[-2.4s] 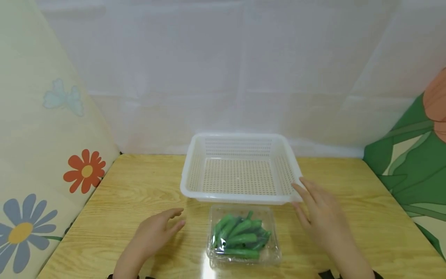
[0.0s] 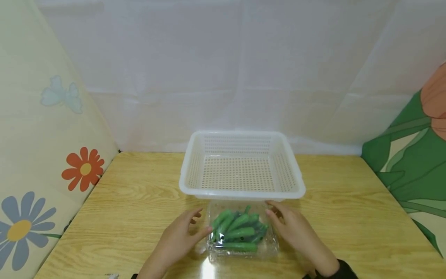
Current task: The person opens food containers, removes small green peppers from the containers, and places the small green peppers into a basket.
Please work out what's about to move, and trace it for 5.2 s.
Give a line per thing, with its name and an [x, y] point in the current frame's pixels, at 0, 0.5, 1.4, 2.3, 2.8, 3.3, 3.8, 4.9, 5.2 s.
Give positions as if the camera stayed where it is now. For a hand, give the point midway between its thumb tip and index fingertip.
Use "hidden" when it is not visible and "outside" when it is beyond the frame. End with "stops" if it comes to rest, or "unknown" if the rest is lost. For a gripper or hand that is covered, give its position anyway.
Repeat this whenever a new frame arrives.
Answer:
left hand: [217, 218] [222, 238] [226, 243] [224, 232] [226, 233] stops

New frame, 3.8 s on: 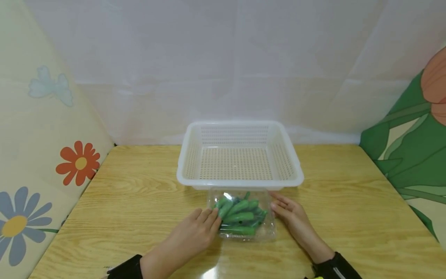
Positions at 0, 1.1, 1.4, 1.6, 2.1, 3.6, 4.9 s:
left hand: [226, 224] [227, 227] [227, 226] [226, 225] [226, 223] [257, 231] [275, 223]

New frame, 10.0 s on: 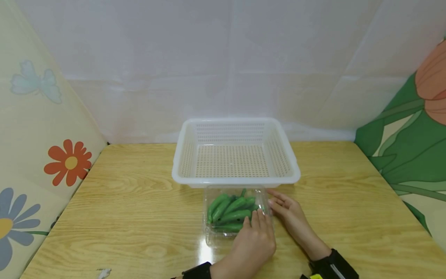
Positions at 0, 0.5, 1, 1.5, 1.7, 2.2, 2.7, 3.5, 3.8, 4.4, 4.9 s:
clear plastic clamshell container of green peppers: [238, 213] [237, 213] [237, 213] [237, 213] [237, 213] [237, 213] [235, 214] [233, 218] [233, 219] [232, 221] [233, 225]
left hand: [278, 222] [278, 222] [277, 222] [277, 222] [278, 219] [275, 215] [265, 211] [252, 203] [245, 198] [241, 197] [242, 199]
right hand: [277, 196] [277, 196] [277, 196] [277, 196] [276, 196] [277, 199] [275, 200] [270, 221] [271, 227] [270, 222] [273, 220]

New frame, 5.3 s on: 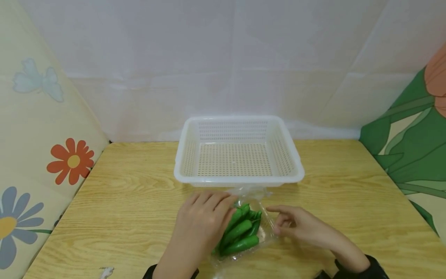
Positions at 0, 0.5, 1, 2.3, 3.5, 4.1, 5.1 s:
clear plastic clamshell container of green peppers: [238, 229] [242, 236] [245, 238] [247, 238] [249, 237] [248, 235] [247, 230]
left hand: [245, 202] [241, 204] [233, 205] [204, 212] [192, 224] [190, 223] [187, 223]
right hand: [278, 220] [283, 217] [285, 213] [288, 202] stops

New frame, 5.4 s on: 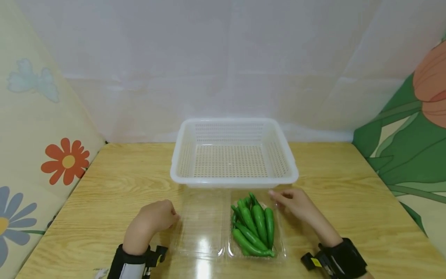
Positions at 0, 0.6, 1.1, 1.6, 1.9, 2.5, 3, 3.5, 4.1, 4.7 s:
left hand: [183, 222] [182, 221] [182, 221] [186, 215] [204, 201] [227, 203] [239, 216] stops
right hand: [281, 199] [279, 195] [280, 198] [288, 197] [286, 197] [275, 196] [266, 204] [262, 214] [264, 221] [264, 219]

